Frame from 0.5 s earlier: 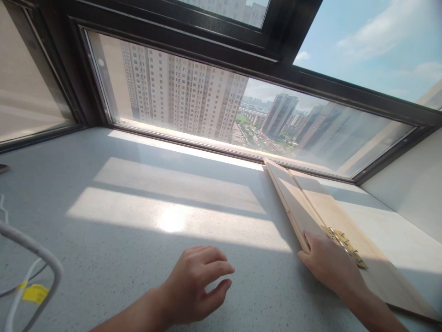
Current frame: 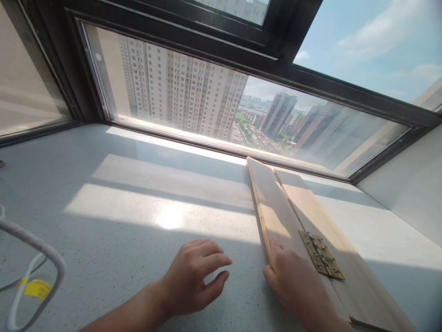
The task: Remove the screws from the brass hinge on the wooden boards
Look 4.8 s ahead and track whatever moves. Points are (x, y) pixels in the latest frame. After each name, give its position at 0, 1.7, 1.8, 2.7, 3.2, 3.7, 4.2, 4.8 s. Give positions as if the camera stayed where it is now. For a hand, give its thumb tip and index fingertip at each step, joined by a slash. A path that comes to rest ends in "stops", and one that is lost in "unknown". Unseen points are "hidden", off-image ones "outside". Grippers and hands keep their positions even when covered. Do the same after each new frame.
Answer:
hinged wooden boards: (301, 226) (280, 233) (274, 230) (227, 229) (227, 227) stops
black-handled screwdriver: hidden (334, 256) (327, 254) (278, 236) (280, 234) (295, 234) (250, 222) (249, 224)
left hand: (224, 272)/(231, 270) (217, 255)/(225, 250) (215, 249)/(222, 244) (218, 201)/(216, 210) (216, 207)/(216, 204) (218, 208)/(218, 199) (215, 206)/(215, 202) (214, 205)/(215, 201)
right hand: (276, 262)/(271, 246) (317, 243)/(323, 252) (311, 242)/(317, 249) (265, 231)/(275, 226) (269, 226)/(274, 238) (282, 206)/(280, 212) (252, 199)/(246, 213) (253, 204)/(247, 219)

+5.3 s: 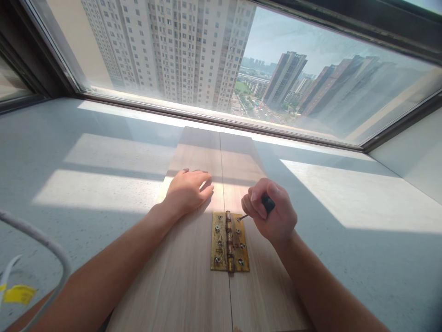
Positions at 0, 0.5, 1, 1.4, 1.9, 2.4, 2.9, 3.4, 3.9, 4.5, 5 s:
black-handled screwdriver: (261, 207) (270, 195) (274, 190) (287, 178) (253, 208) (253, 210) (256, 216) (250, 206) (246, 215) (241, 212) (245, 220)
metal screw: (239, 219) (239, 219) (239, 219) (239, 219) (239, 219) (233, 219) (232, 220) (232, 221) (228, 220) stops
left hand: (212, 185)/(212, 185) (212, 186)/(212, 185) (201, 181)/(201, 173) (188, 204)/(191, 193) (195, 225)/(171, 241) (196, 227)/(177, 242) (197, 226)/(182, 241) (198, 227)/(184, 241) stops
right hand: (267, 182)/(255, 202) (260, 182)/(265, 192) (262, 190)/(271, 197) (268, 171)/(266, 178) (259, 180)/(249, 200) (247, 190)/(268, 216) (239, 211)/(266, 225) (240, 185)/(239, 193) (251, 187)/(252, 205) (241, 196)/(247, 194) (249, 195)/(255, 220)

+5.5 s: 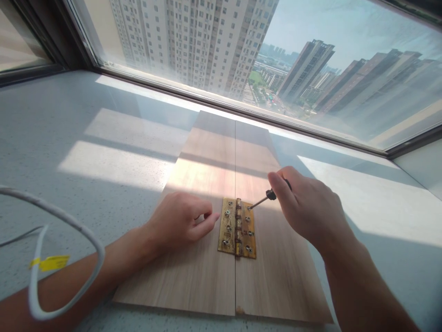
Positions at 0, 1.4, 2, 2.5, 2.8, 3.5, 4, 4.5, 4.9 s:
black-handled screwdriver: (271, 195) (268, 199) (271, 203) (264, 207) (270, 203) (276, 208) (275, 201) (263, 208) (272, 202)
right hand: (268, 177)/(275, 190) (267, 185)/(260, 190) (284, 175)/(286, 202) (275, 194)/(283, 225) (286, 168)/(279, 194) (265, 191)/(282, 212) (263, 204)/(269, 204) (265, 209)/(283, 217) (265, 198)/(279, 210)

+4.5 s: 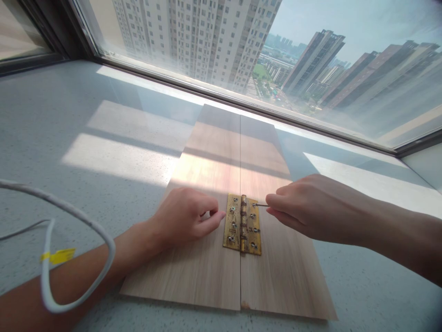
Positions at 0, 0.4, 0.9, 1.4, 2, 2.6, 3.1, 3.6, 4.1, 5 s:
black-handled screwdriver: (269, 206) (278, 199) (281, 201) (272, 204) (269, 203) (271, 204) (280, 198) (276, 200) stops
right hand: (272, 207)/(290, 215) (272, 195)/(286, 208) (267, 195)/(275, 206) (278, 209)/(284, 220) (278, 206)/(295, 219) (277, 202)/(294, 213) (265, 196)/(278, 204) (269, 202)/(274, 204) (286, 203)/(298, 216) (270, 199)/(276, 202)

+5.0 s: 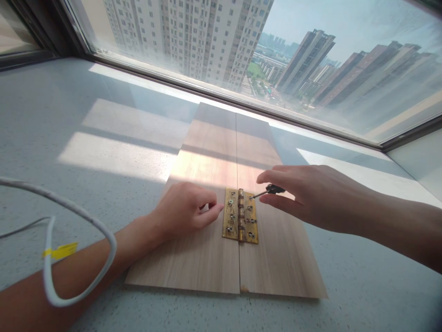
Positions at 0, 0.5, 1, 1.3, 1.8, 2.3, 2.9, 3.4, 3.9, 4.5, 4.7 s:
black-handled screwdriver: (271, 190) (262, 196) (264, 196) (269, 191) (278, 188) (272, 191) (273, 193) (273, 189) (272, 189) (274, 191) (270, 193)
right hand: (266, 190)/(272, 193) (274, 197)/(281, 206) (282, 195)/(281, 208) (270, 196)/(269, 196) (286, 193)/(289, 196) (269, 192)/(281, 199) (275, 191)/(284, 202) (262, 185)/(272, 194) (269, 193)/(264, 190) (271, 195)/(264, 189) (272, 189)/(273, 190)

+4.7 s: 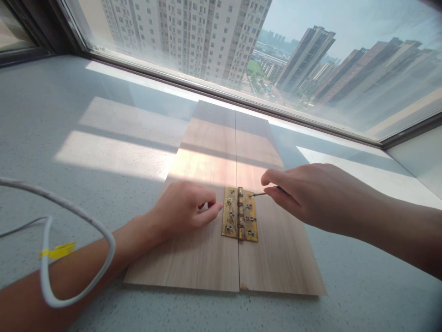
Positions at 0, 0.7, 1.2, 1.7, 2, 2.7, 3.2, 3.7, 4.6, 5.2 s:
black-handled screwdriver: (270, 192) (277, 187) (277, 189) (282, 185) (263, 189) (274, 179) (280, 183) (286, 201) (264, 198) (264, 195)
metal screw: (251, 196) (252, 196) (252, 195) (252, 195) (251, 194) (260, 184) (265, 182) (266, 182) hidden hidden
right hand: (272, 188)/(273, 188) (278, 190)/(270, 185) (283, 194)/(274, 189) (271, 187)/(292, 197) (251, 190)/(274, 204) (266, 181)/(268, 189) (270, 182)/(269, 180) (274, 199)/(279, 210) (266, 198)/(280, 208) (251, 189)/(260, 199)

